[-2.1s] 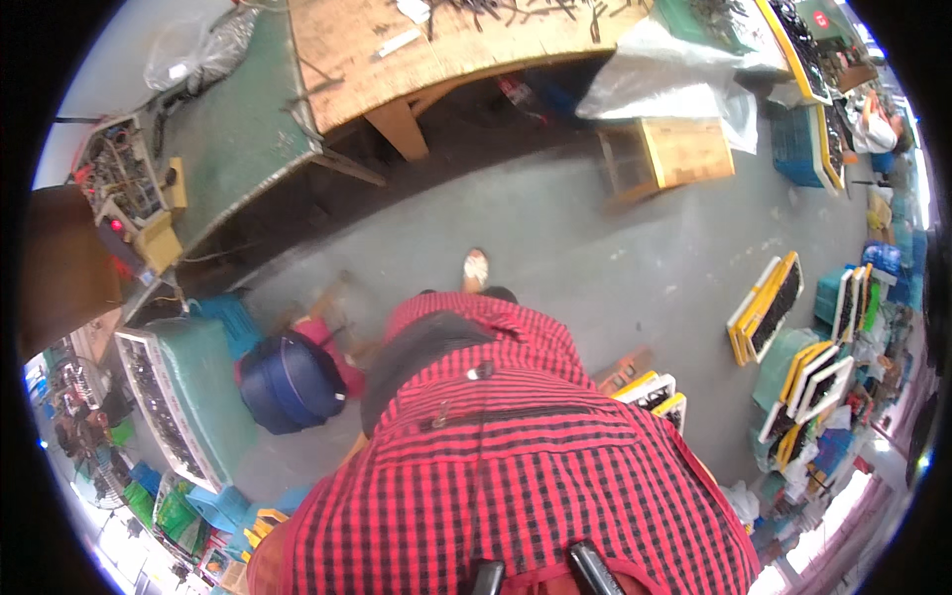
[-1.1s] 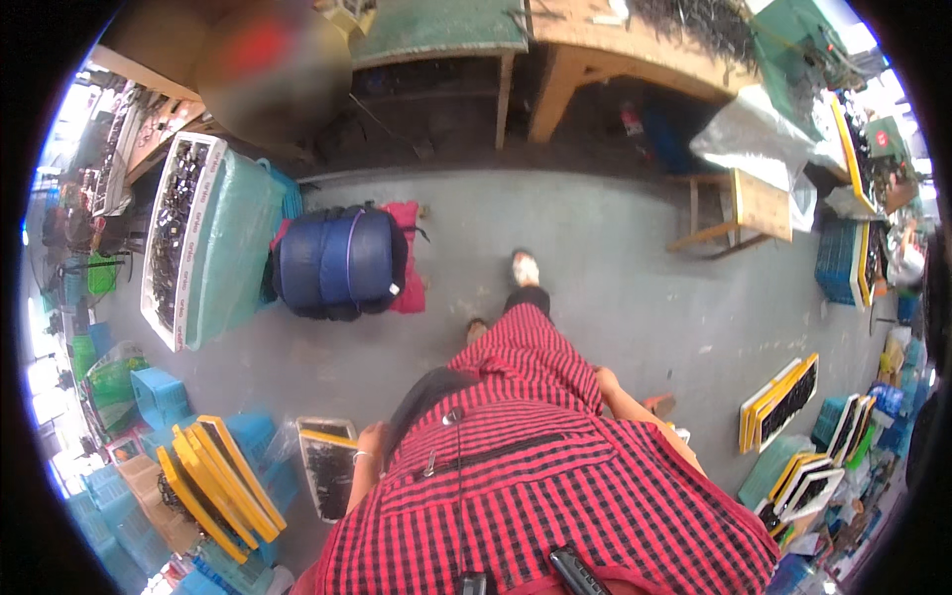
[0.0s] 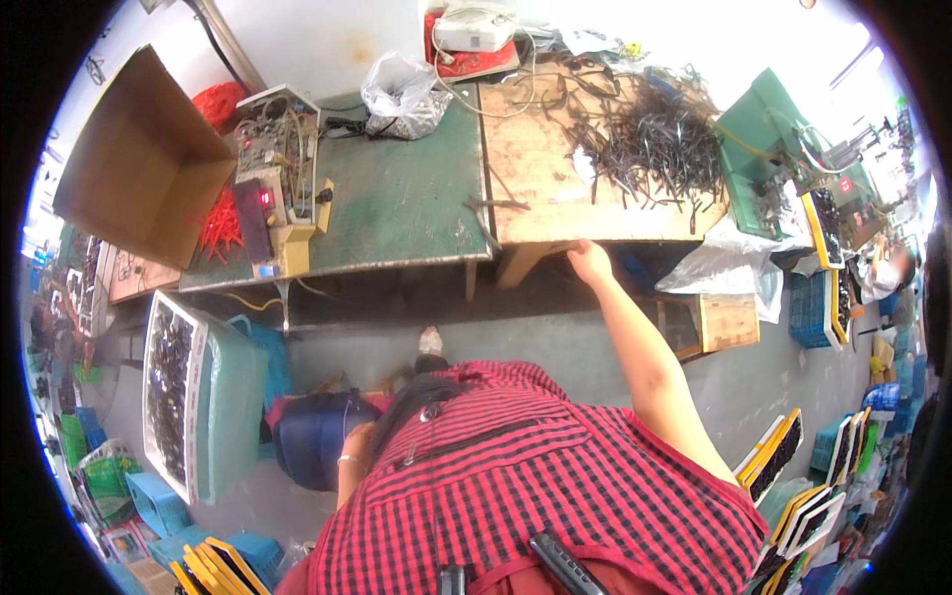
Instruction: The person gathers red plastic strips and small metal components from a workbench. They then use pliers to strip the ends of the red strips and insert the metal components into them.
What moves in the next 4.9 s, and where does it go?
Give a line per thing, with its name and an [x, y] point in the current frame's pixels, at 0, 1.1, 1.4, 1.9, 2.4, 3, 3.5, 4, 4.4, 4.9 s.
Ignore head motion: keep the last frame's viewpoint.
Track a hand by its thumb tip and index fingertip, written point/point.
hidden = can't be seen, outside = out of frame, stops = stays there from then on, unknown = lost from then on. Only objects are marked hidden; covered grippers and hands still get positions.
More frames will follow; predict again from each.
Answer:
white-handled cutters: [567, 198] [505, 125] [478, 91] [473, 94] [470, 100] [467, 107] [471, 113] [487, 116] [487, 116] [503, 101]
left hand: [374, 438]/[375, 431] [346, 125]/[337, 100] [405, 88]/[388, 62] [432, 80]/[393, 60] [435, 90]/[390, 70] [434, 96]/[384, 76] [440, 110]/[392, 79] [454, 112]/[411, 83] stops
right hand: [574, 252]/[575, 245] [506, 144]/[510, 142] [464, 133]/[476, 101] [460, 133]/[477, 104] [453, 132]/[474, 107] [453, 138]/[473, 116] [459, 146]/[479, 120] [478, 148]/[498, 123] [477, 148]/[496, 122] [485, 132]/[503, 115]

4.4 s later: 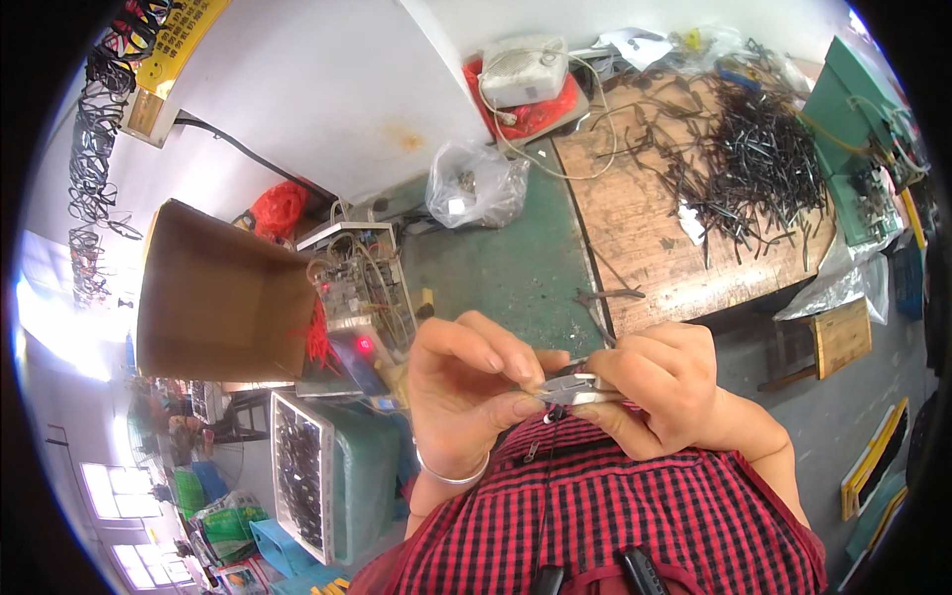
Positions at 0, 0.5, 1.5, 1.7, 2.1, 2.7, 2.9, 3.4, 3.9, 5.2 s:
white-handled cutters: [585, 390] [603, 367] [560, 374] [561, 374] [567, 371] [560, 371] [555, 374] [555, 379] [552, 377] [574, 355]
left hand: [542, 406]/[485, 358] [537, 392]/[481, 347] [516, 387]/[456, 347] [518, 387]/[460, 347] [527, 380]/[469, 341] [506, 377]/[460, 333] [504, 379]/[461, 335] [504, 385]/[464, 345] [504, 384]/[472, 347] [516, 358]/[483, 314]
right hand: [578, 405]/[596, 372] [585, 389]/[604, 356] [544, 391]/[569, 358] [546, 391]/[571, 358] [558, 388]/[581, 363] [545, 388]/[571, 358] [543, 390]/[567, 361] [542, 392]/[565, 364] [541, 388]/[565, 365] [551, 375]/[580, 349]

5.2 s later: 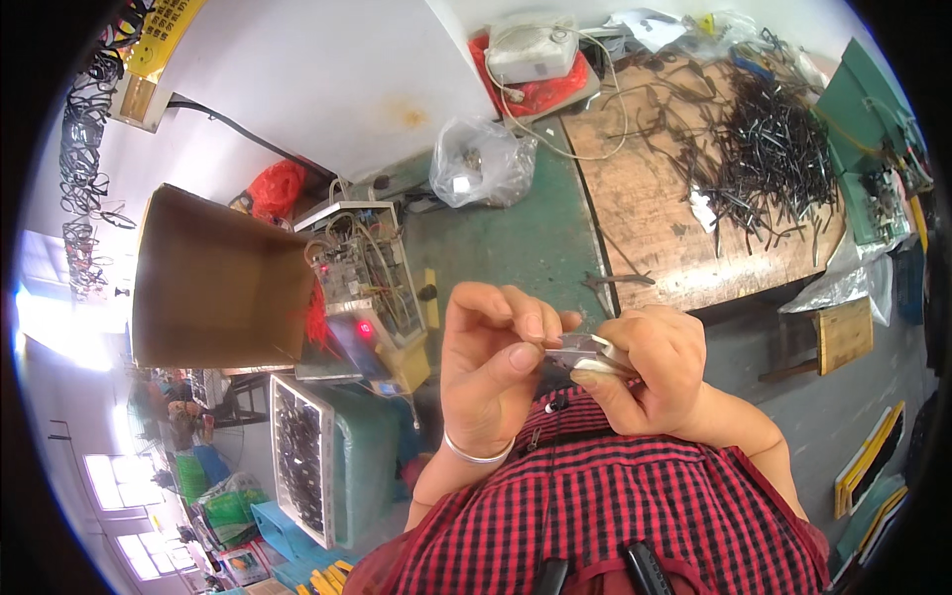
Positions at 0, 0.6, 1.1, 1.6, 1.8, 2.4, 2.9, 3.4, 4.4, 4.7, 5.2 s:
white-handled cutters: [593, 354] [604, 338] [605, 271] [597, 196] [595, 149] hidden hidden hidden hidden hidden hidden
dark metal pliers: [617, 280] [617, 280] [617, 280] [617, 280] [617, 280] [617, 280] [615, 278] [628, 263] [577, 487] [560, 426] [522, 431]
left hand: [534, 360]/[498, 310] [527, 340]/[505, 314] [419, 339]/[431, 374] [438, 336]/[448, 363] [459, 333]/[467, 355] [460, 468]/[469, 470] [530, 484]/[534, 487] [495, 462]/[501, 466] [374, 386]/[375, 384] [433, 435]/[427, 431] [419, 458]/[417, 451]
right hand: [569, 374]/[600, 347] [588, 347]/[609, 325] [605, 284]/[610, 279] [591, 202]/[602, 202] [592, 140]/[599, 149] [548, 74]/[552, 71] [628, 323]/[626, 268] [640, 270]/[647, 252] [569, 495]/[579, 498] [554, 435]/[561, 440] [516, 439]/[530, 432]

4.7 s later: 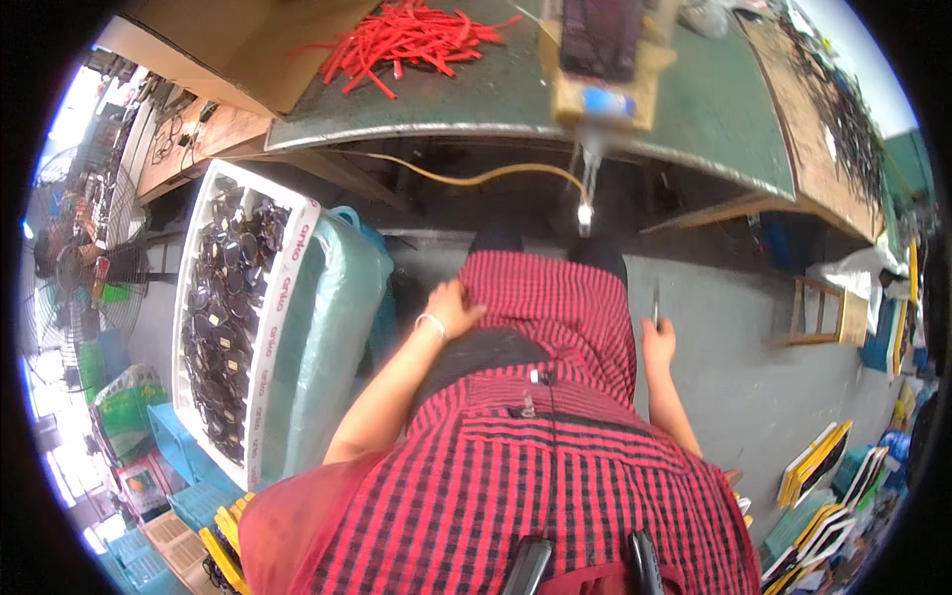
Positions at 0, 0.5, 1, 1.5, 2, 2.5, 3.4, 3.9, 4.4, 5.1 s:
dark metal pliers: [656, 309] [621, 307] [613, 371] [535, 425] [530, 394] [613, 123] [535, 147] [529, 132] [589, 287] [581, 325]
left hand: [477, 295]/[460, 291] [467, 326]/[459, 315] outside [377, 539]/[402, 533] [531, 309]/[529, 299] [475, 306]/[488, 288] [214, 540]/[236, 566] unknown
right hand: [644, 322]/[648, 330] [611, 315]/[622, 311] [588, 394]/[575, 376] [527, 423]/[516, 408] [548, 379]/[515, 354] [630, 140]/[638, 119] [568, 161]/[574, 131] [564, 148]/[567, 118] [588, 297]/[600, 283] [585, 332]/[587, 321]

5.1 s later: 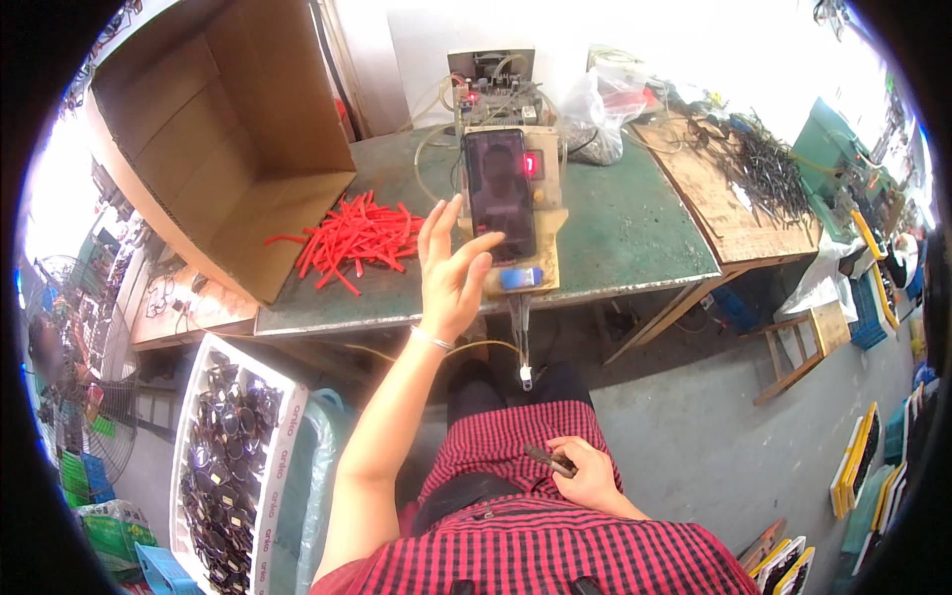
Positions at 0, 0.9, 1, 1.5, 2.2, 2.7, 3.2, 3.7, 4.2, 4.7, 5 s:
dark metal pliers: [550, 460] [547, 459] [542, 461] [562, 457] [593, 392] [570, 409] [570, 424] [570, 430] [572, 428] [569, 403] [563, 406]
red plastic strip: hidden hidden hidden [351, 206] [528, 454] [529, 456] [536, 462] [536, 465] [538, 462] [534, 451] [532, 448]
left hand: [489, 255]/[493, 233] [408, 270]/[407, 250] [408, 267]/[407, 252] [375, 218]/[391, 222] [533, 431]/[539, 437] [535, 428]/[540, 428] [535, 432]/[540, 414] [535, 435]/[544, 419] [537, 428]/[543, 415] [534, 419]/[540, 405] [531, 417]/[540, 407]
right hand: [557, 466]/[557, 456] [552, 470]/[551, 458] [549, 470]/[549, 459] [548, 462]/[547, 454] [557, 420]/[554, 420] [552, 418]/[543, 419] [555, 439]/[542, 435] [555, 443]/[542, 439] [557, 440]/[544, 438] [551, 417]/[540, 415] [544, 423]/[535, 417]

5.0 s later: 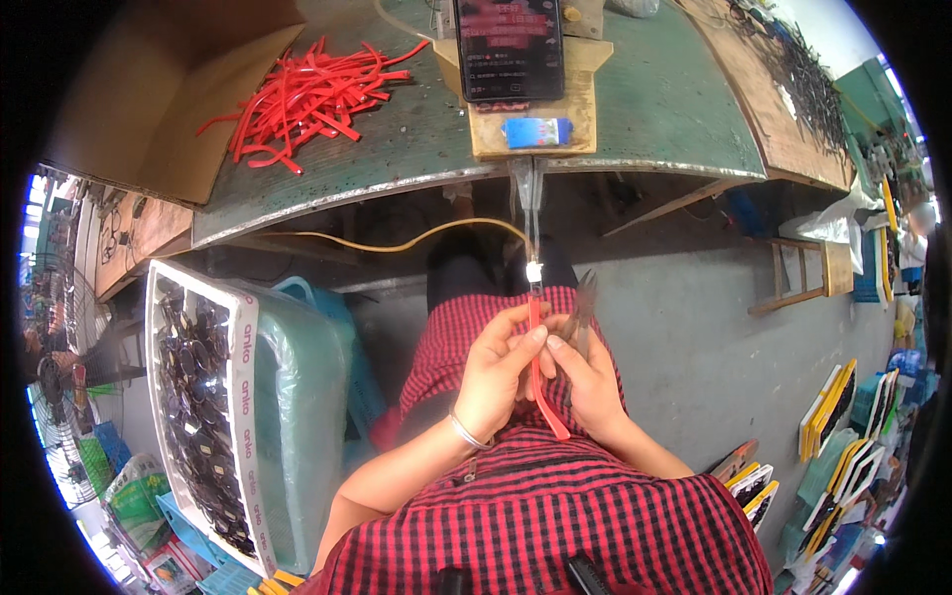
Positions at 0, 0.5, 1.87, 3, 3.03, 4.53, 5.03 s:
dark metal pliers: [580, 315] [584, 314] [583, 312] [630, 344] [631, 346] [608, 348] [605, 349]
red plastic strip: [537, 369] [539, 368] [539, 367] [490, 391] [491, 391] [516, 364] [519, 371]
left hand: [539, 329]/[549, 312] [545, 324]/[552, 307] [544, 326]/[552, 306] [549, 375]/[565, 362] [551, 377]/[567, 363] [530, 314]/[544, 308] [533, 320]/[546, 312]
right hand: [555, 337]/[543, 326] [556, 336]/[544, 325] [557, 335]/[544, 328] [648, 354]/[651, 305] [650, 356]/[653, 308] [587, 363]/[592, 332] [583, 365]/[586, 334]

